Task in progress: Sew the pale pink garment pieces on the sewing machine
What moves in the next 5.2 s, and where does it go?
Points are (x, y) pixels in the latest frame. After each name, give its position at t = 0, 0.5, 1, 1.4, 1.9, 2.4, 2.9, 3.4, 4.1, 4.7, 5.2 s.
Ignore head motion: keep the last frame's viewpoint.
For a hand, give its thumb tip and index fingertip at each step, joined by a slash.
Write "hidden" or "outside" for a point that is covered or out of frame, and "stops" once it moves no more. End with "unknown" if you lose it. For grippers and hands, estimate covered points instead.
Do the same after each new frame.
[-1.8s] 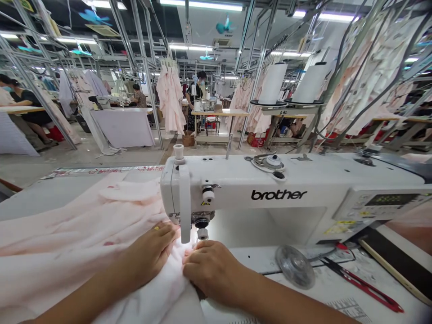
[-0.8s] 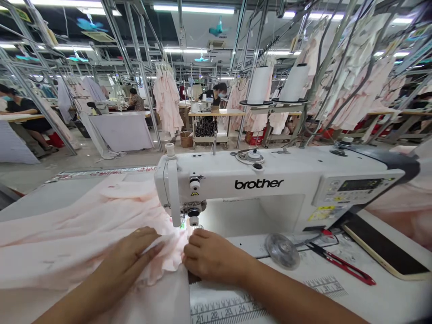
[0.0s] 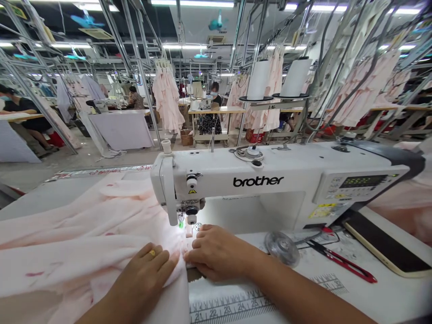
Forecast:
large pale pink garment: (98, 245) (97, 246) (94, 243) (95, 240) (100, 233) (101, 232) (105, 233) (101, 234) (98, 235) stops
left hand: (164, 265)/(182, 261) (167, 265)/(186, 255) (163, 267)/(188, 257) (166, 251)/(186, 245) (164, 253)/(186, 246) (165, 250)/(186, 239) (171, 236)/(180, 240) (176, 236)/(173, 242) (165, 250)/(183, 246) (161, 253)/(184, 246) (165, 248)/(183, 236)
right hand: (195, 265)/(196, 265) (195, 265)/(199, 266) (186, 258)/(186, 251) (186, 252)/(184, 240) (186, 253)/(187, 243) (188, 251)/(186, 240) (189, 244)/(190, 241) (185, 252)/(185, 240) (182, 253)/(187, 241) (182, 254)/(184, 237) (184, 268)/(183, 258)

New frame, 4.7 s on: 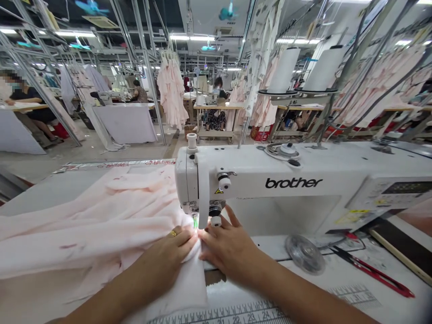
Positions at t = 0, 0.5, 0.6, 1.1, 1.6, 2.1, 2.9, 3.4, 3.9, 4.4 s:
large pale pink garment: (111, 234) (113, 231) (112, 231) (109, 241) (107, 240) (108, 239) (111, 227) (110, 227) (112, 227) (103, 227)
left hand: (177, 253)/(200, 246) (180, 248)/(199, 236) (175, 248)/(194, 236) (185, 277)/(185, 284) (169, 273)/(186, 257) (176, 277)/(198, 272) (186, 252)/(194, 260) (190, 248)/(196, 256) (191, 255)/(202, 262) (179, 244)/(199, 237)
right hand: (198, 256)/(199, 237) (204, 271)/(201, 260) (206, 283)/(198, 270) (209, 305)/(212, 293) (210, 303)/(216, 293) (210, 305)/(217, 294) (204, 286)/(203, 269) (204, 273)/(206, 262) (204, 269)/(203, 259) (201, 268)/(198, 242)

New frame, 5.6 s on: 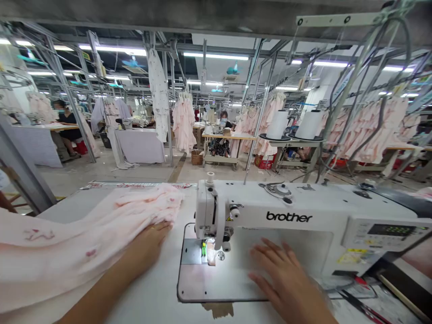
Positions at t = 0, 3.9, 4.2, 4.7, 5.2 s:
large pale pink garment: (84, 236) outside outside hidden hidden
small curved pale pink garment piece: hidden (141, 291) (135, 289) (145, 273) (147, 287)
left hand: (165, 237)/(176, 228) (111, 271)/(142, 269) (159, 237)/(175, 238) (177, 274)/(189, 264) (179, 298)/(200, 281)

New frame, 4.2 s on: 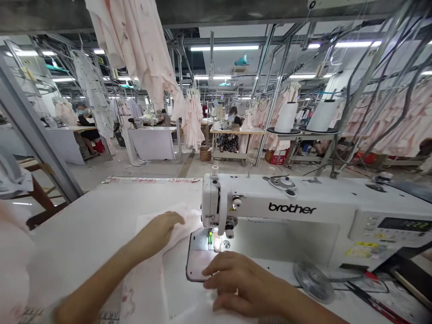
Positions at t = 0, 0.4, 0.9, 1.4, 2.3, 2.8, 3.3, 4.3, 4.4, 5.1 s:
small curved pale pink garment piece: (150, 265) (158, 253) (160, 265) (163, 263) (171, 245) (167, 242) (166, 243) (162, 243) (162, 244) (164, 238)
left hand: (170, 225)/(184, 226) (186, 257)/(197, 249) (188, 277)/(207, 264) (185, 280)/(204, 266) (196, 252)/(213, 247) (196, 246)/(211, 243) (203, 259)/(213, 259) (205, 251)/(207, 254) (202, 251)/(207, 259) (200, 248)/(213, 246)
right hand: (214, 313)/(202, 295) (216, 297)/(212, 304) (210, 317)/(204, 290) (210, 320)/(201, 278) (216, 289)/(211, 255) (220, 273)/(213, 251) (221, 278)/(216, 263) (215, 251)/(215, 256) (216, 254)/(215, 259) (215, 281)/(211, 252)

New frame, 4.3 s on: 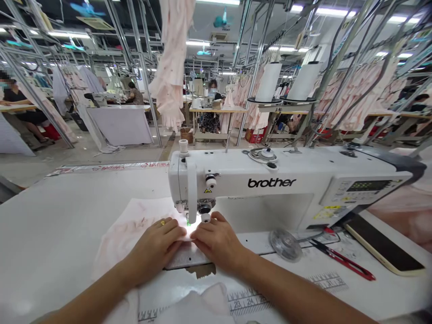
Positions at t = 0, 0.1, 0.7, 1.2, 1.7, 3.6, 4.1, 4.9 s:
small curved pale pink garment piece: (128, 238) (128, 240) (131, 232) (132, 231) (130, 232) (99, 255) (109, 241) (110, 241)
left hand: (182, 237)/(185, 240) (179, 238)/(185, 244) (176, 234)/(191, 230) (171, 224)/(190, 224) (172, 224)/(190, 223) unknown
right hand: (193, 235)/(193, 239) (194, 238)/(194, 243) (192, 266)/(189, 236) (196, 252)/(194, 236) (196, 264)/(197, 251) (188, 317)/(178, 286) (190, 267)/(189, 246) (192, 263)/(188, 247)

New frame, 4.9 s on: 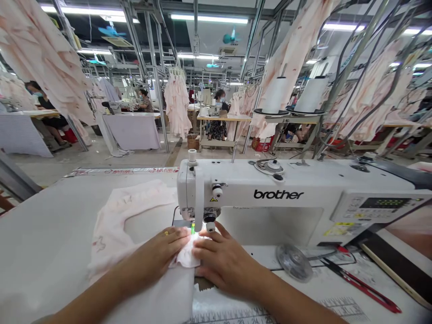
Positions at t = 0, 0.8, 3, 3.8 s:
small curved pale pink garment piece: (118, 243) (121, 239) (130, 287) (130, 270)
left hand: (178, 251)/(198, 239) (183, 247)/(198, 243) outside/(179, 291) (183, 271)/(193, 240)
right hand: (196, 273)/(192, 256) (200, 262)/(198, 246) outside/(172, 298) (194, 272)/(187, 254)

